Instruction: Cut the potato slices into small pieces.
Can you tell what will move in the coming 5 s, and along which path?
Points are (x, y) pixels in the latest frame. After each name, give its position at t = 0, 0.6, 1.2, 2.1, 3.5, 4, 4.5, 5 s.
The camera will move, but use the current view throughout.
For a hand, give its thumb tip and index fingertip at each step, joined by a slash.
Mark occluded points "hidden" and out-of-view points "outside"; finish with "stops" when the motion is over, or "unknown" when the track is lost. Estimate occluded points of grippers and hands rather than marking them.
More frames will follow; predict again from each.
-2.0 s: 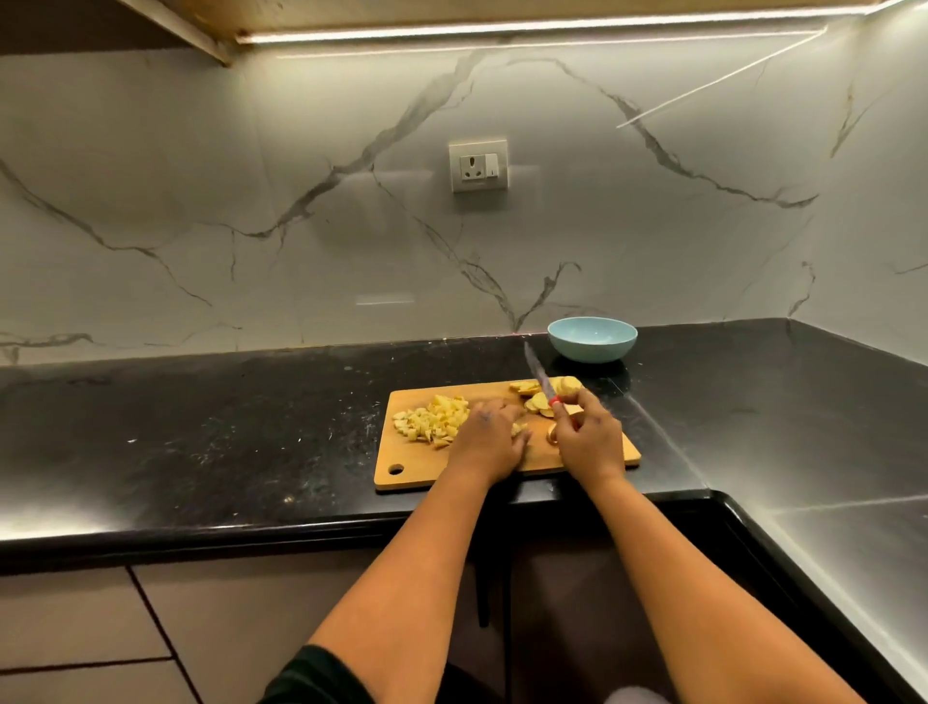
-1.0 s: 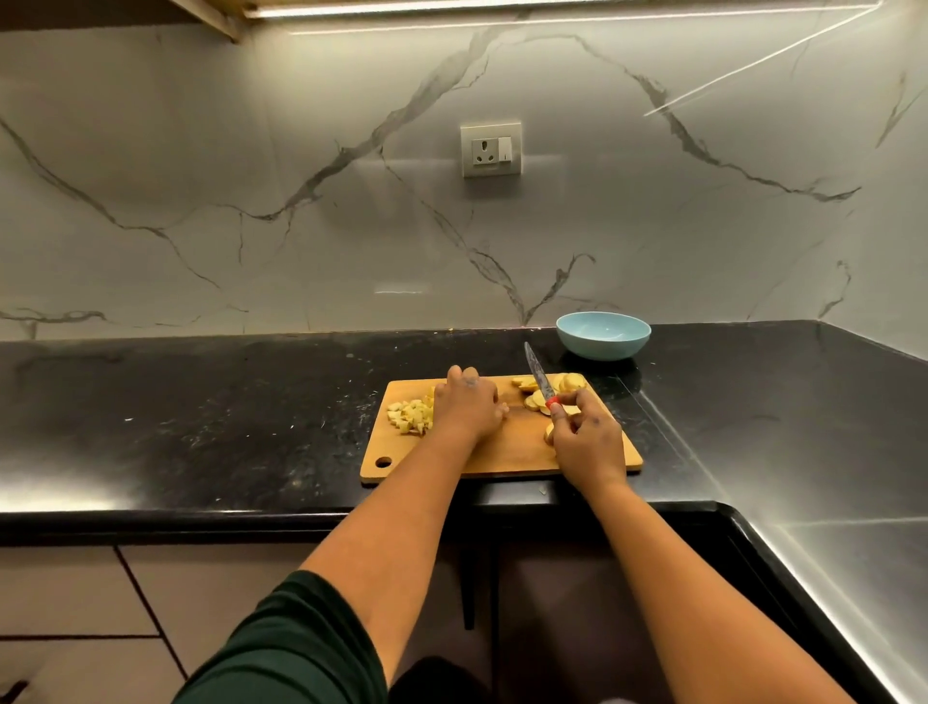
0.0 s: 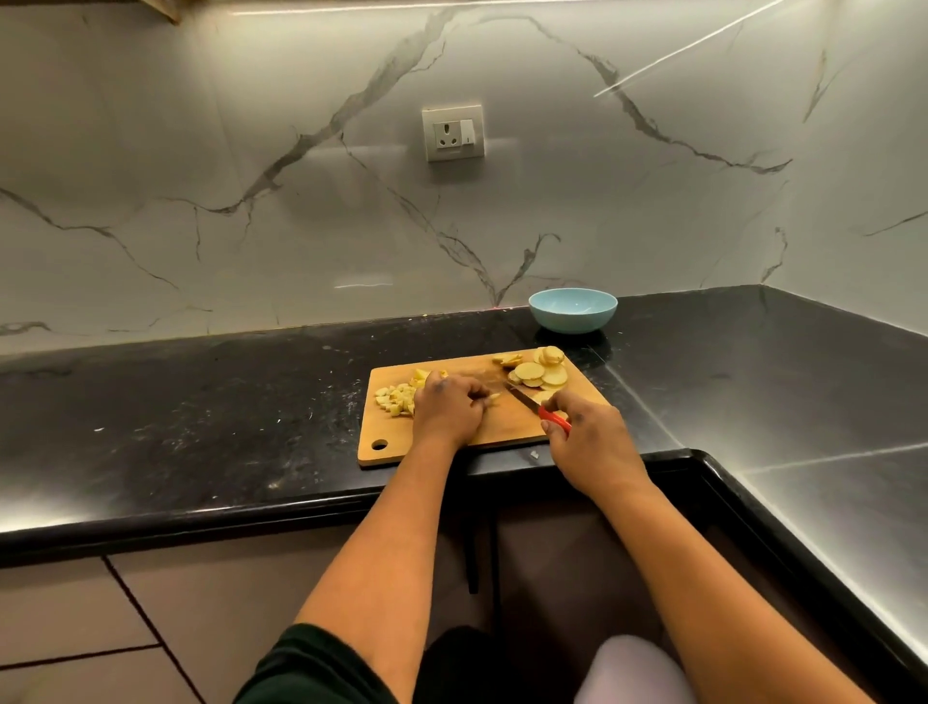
red-handled knife: (536, 408) (525, 407) (514, 407) (528, 390) (575, 361) (568, 362) (542, 392) (529, 402)
bunch of small potato pieces: (489, 398) (486, 401) (479, 396) (471, 390) (465, 385) hidden hidden hidden
small stack of potato slices: (560, 415) (560, 415) (560, 415) (560, 415) (556, 397) (501, 378) (510, 395) (505, 396)
left hand: (489, 392)/(488, 387) (488, 391)/(484, 393) (476, 392)/(472, 387) (469, 392)/(471, 388) (557, 399)/(539, 369) (498, 388)/(485, 364) (504, 400)/(500, 396) (515, 402)/(502, 408)
right hand: (546, 418)/(541, 404) (544, 415)/(536, 395) (522, 414)/(516, 396) (541, 389)/(538, 382) (584, 372)/(585, 373) (576, 376)/(576, 375) (554, 397)/(549, 388) (544, 417)/(532, 401)

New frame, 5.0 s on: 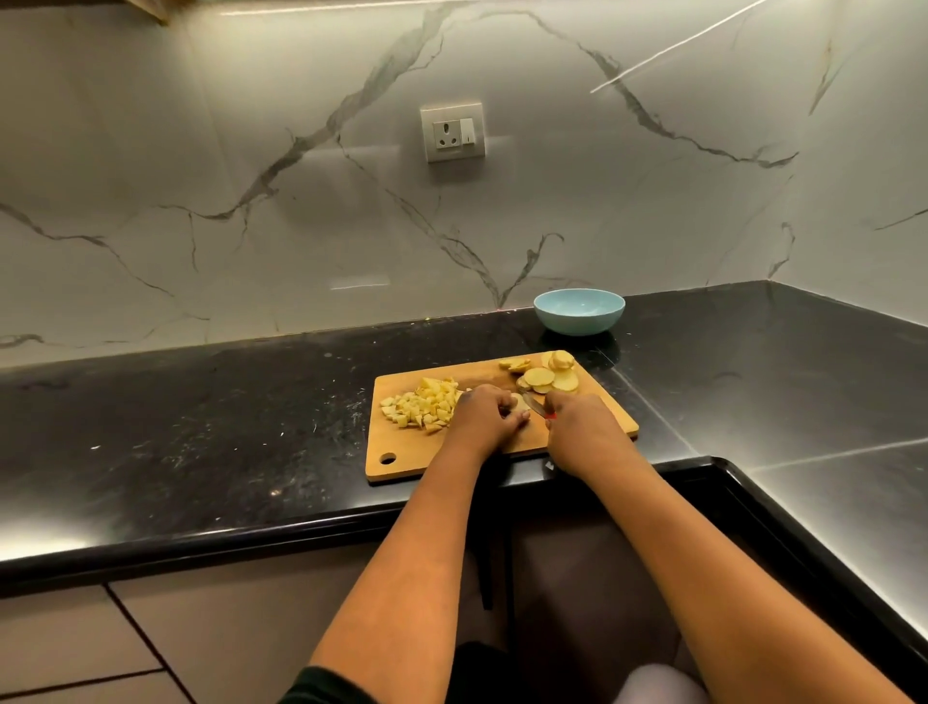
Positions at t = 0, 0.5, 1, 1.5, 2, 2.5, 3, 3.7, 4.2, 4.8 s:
red-handled knife: (542, 411) (556, 399) (522, 401) (569, 409) (538, 420) (520, 408) (573, 439) (569, 366) stops
left hand: (527, 410)/(512, 416) (517, 409)/(506, 395) (513, 409)/(512, 413) (510, 402)/(506, 388) (501, 406)/(502, 404) (504, 406)/(507, 409) (506, 405)/(505, 404) (541, 414)/(504, 400) (525, 408)/(501, 394) (533, 397)/(524, 388)
right hand: (558, 426)/(545, 409) (573, 412)/(560, 393) (543, 410)/(533, 403) (575, 406)/(574, 396) (550, 423)/(539, 420) (538, 419)/(525, 412) (589, 446)/(577, 434) (576, 380)/(576, 374) stops

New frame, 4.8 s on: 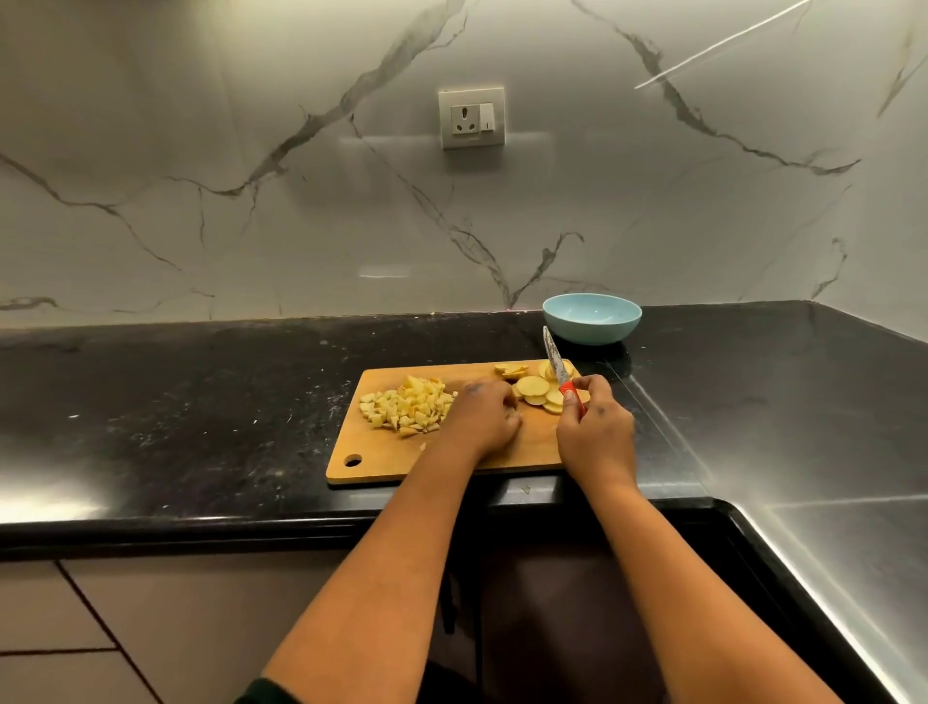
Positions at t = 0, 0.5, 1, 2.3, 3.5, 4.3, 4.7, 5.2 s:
red-handled knife: (563, 377) (560, 376) (562, 375) (532, 425) (556, 446) (502, 421) (534, 424) (504, 437)
left hand: (521, 409)/(514, 398) (509, 412)/(485, 383) (510, 418)/(503, 398) (513, 418)/(512, 411) (502, 426)/(510, 427) (483, 423)/(491, 431) (479, 417)/(490, 393) (474, 417)/(486, 400)
right hand: (571, 391)/(573, 386) (571, 392)/(573, 385) (572, 390)/(574, 384) (547, 441)/(539, 432) (577, 459)/(562, 444) (523, 434)/(510, 428) (550, 432)/(544, 421) (523, 451)/(510, 453)

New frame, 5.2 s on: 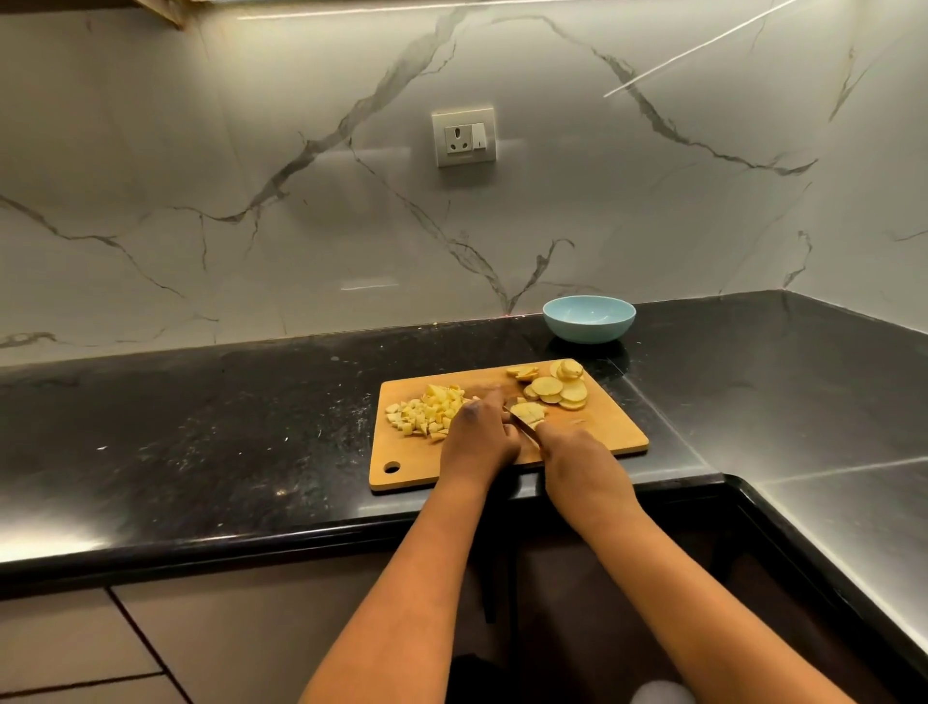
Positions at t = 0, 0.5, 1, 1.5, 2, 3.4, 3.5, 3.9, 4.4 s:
red-handled knife: (532, 434) (588, 421) (558, 378) (565, 375) (572, 372) (576, 383) (563, 402) (554, 418) (567, 432)
small stack of potato slices: (528, 414) (527, 415) (531, 416) (503, 413) (478, 411) hidden hidden hidden hidden
left hand: (500, 418)/(508, 402) (511, 416)/(511, 401) (529, 406)/(513, 406) (536, 398)/(523, 385) (469, 365)/(471, 360) (516, 404)/(522, 396) (512, 417)/(525, 412) (507, 424)/(526, 415) (512, 426)/(525, 416)
right hand: (552, 445)/(539, 448) (594, 419)/(602, 420) (568, 392)/(569, 387) (575, 390)/(574, 385) (580, 387)/(581, 381) (576, 400)/(581, 393) (566, 416)/(569, 408) (572, 429)/(560, 409) (593, 424)/(581, 397)

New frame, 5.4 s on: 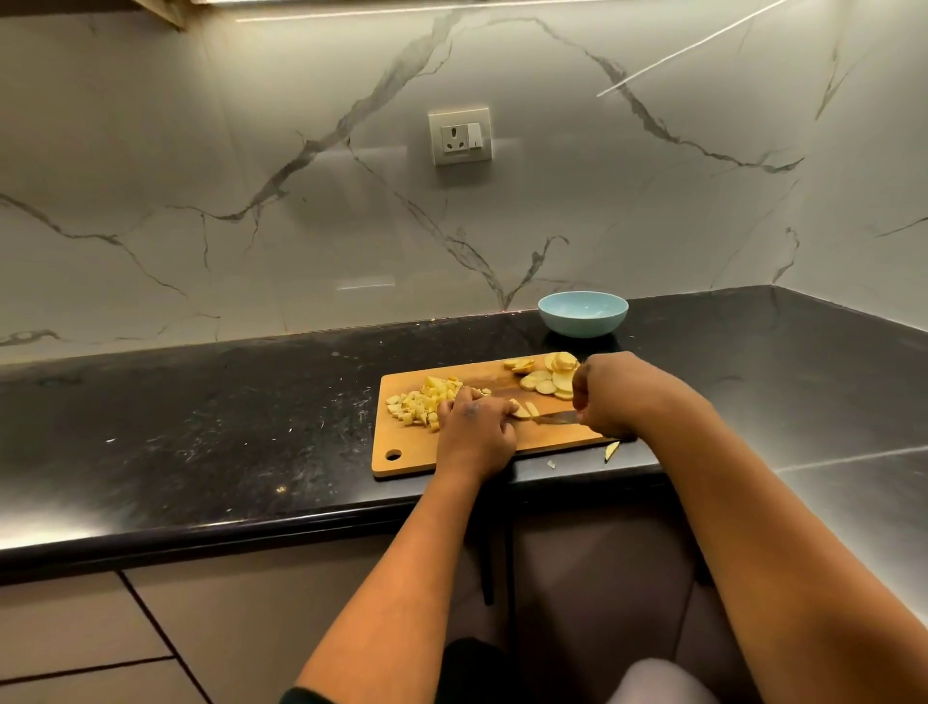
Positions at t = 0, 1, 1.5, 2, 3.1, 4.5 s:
red-handled knife: (568, 418) (534, 415) (531, 416) (560, 433) (582, 381) (563, 355)
left hand: (504, 418)/(514, 400) (505, 418)/(504, 389) (505, 414)/(506, 388) (503, 420)/(507, 398) (508, 418)/(496, 395) (550, 412)/(511, 392)
right hand: (586, 409)/(577, 394) (548, 423)/(534, 413) (547, 428)/(537, 423) (575, 446)/(564, 430) (595, 423)/(594, 406) (562, 379)/(565, 402)

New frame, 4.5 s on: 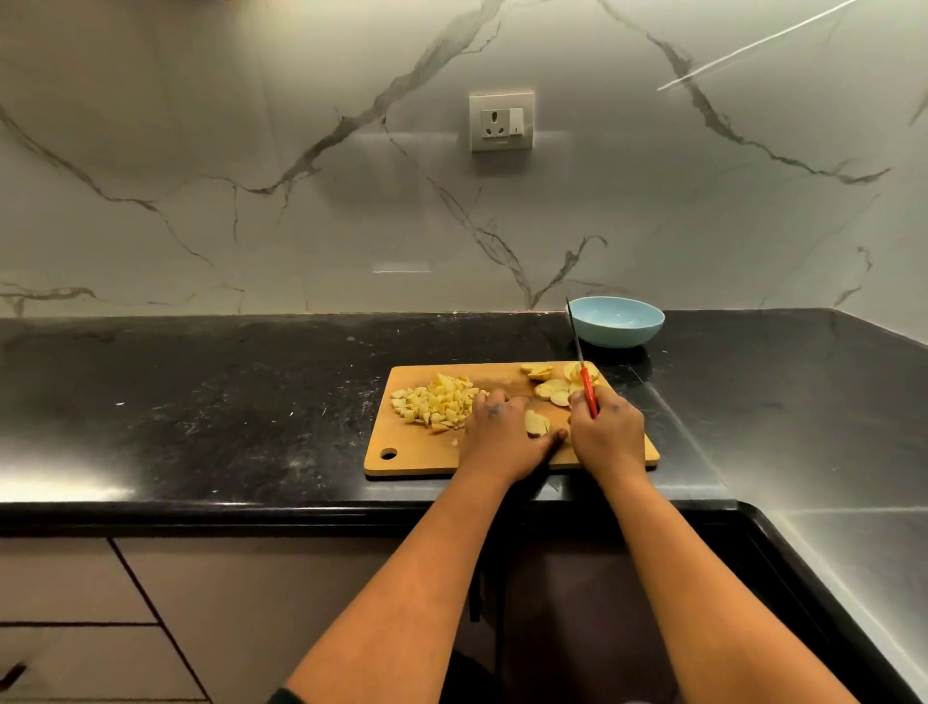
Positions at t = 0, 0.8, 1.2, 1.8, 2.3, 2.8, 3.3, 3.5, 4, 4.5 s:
red-handled knife: (583, 367) (589, 369) (575, 422) (571, 439) (566, 425) (562, 421) (590, 406) (571, 419) (575, 442) (563, 426)
left hand: (562, 427)/(524, 400) (527, 411)/(520, 390) (508, 412)/(506, 387) (520, 417)/(513, 402) (520, 422)/(531, 412) (523, 423)/(529, 422) (525, 426)/(530, 413) (524, 428)/(530, 413) (529, 426)/(526, 420) (526, 431)/(523, 421)
right hand: (580, 393)/(579, 418) (589, 386)/(587, 385) (585, 438)/(588, 439) (579, 448)/(582, 444) (573, 426)/(567, 422) (576, 432)/(565, 418) (603, 413)/(590, 395) (581, 428)/(570, 406) (591, 455)/(572, 421) (575, 439)/(563, 416)

